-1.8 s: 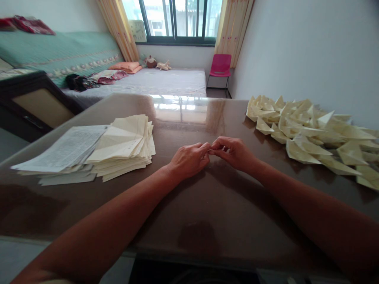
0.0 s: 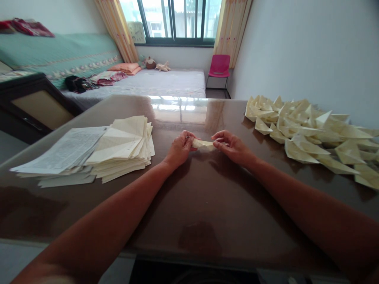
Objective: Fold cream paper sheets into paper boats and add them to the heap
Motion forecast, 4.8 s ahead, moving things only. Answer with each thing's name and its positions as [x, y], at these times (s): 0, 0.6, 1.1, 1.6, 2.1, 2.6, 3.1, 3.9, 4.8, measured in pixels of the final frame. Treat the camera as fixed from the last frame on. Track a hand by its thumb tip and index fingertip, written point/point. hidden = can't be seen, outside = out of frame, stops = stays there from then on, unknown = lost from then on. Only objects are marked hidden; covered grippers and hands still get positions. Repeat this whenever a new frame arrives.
cream paper boat: [204, 145] [208, 153] [208, 150] [206, 147] [204, 148] [205, 148] [206, 148] [209, 154] [210, 162]
left hand: [195, 138]/[195, 140] [204, 146]/[206, 148] [203, 143]/[203, 145] [211, 151]/[205, 143] [208, 148]/[205, 148] [210, 151]/[206, 152] [209, 148]/[204, 153] [201, 158]/[202, 152] [207, 164]/[206, 168]
right hand: [214, 143]/[214, 141] [211, 156]/[214, 153] [208, 158]/[210, 150] [209, 154]/[214, 149] [209, 153]/[211, 155] [210, 156]/[211, 154] [211, 156]/[215, 159] [219, 162]/[218, 151] [213, 166]/[211, 166]

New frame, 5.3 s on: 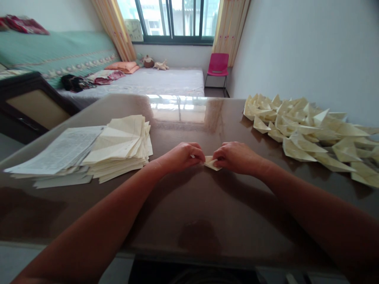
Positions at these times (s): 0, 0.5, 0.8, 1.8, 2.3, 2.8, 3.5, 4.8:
cream paper boat: [211, 163] [215, 164] [215, 163] [328, 166] [324, 165] [328, 174] stops
left hand: [201, 161]/[205, 165] [204, 164]/[208, 167] [205, 164]/[206, 168] [208, 161]/[212, 161] [209, 162]/[211, 162] [207, 165]/[214, 166] [118, 162]/[128, 144] [130, 165]/[131, 147]
right hand: [216, 162]/[217, 164] [220, 165]/[215, 162] [219, 162]/[221, 164] [328, 167]/[321, 166] [324, 161]/[324, 161] [246, 163]/[246, 164] [211, 155]/[215, 158] [212, 156]/[214, 157]

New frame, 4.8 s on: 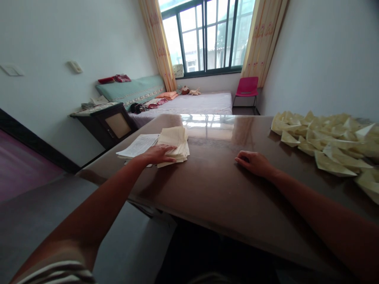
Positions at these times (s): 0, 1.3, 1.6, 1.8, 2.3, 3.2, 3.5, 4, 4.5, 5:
creased cream paper sheet: [171, 140] [170, 142] [170, 141] [171, 140] [169, 139] [226, 146] stops
left hand: [176, 158]/[176, 147] [171, 153]/[174, 148] [171, 156]/[174, 153] [171, 154]/[172, 155] [170, 145]/[174, 143] [224, 161]/[226, 151] [217, 150]/[218, 144] [216, 145]/[219, 143] [216, 148]/[219, 146] [224, 156]/[229, 152]
right hand: [237, 160]/[240, 162] [236, 159]/[239, 163] [236, 158]/[240, 163] [236, 158]/[239, 163] [238, 156]/[240, 161] [237, 150]/[238, 157] [239, 146]/[244, 155] [239, 146]/[237, 146] stops

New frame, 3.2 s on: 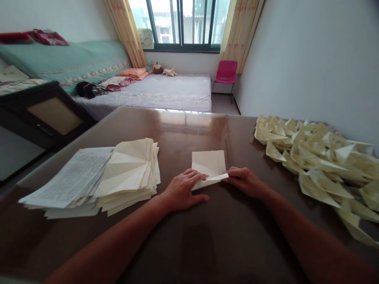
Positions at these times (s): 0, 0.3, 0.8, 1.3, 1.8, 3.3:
left hand: [208, 198]/[209, 180] [198, 177]/[199, 164] [197, 169]/[201, 163] [196, 171]/[201, 165] [207, 185]/[213, 177] [199, 176]/[206, 171]
right hand: [224, 180]/[223, 185] [226, 172]/[231, 182] [224, 167]/[222, 165] [224, 167]/[221, 166] [225, 166]/[221, 164] [221, 175]/[218, 172]

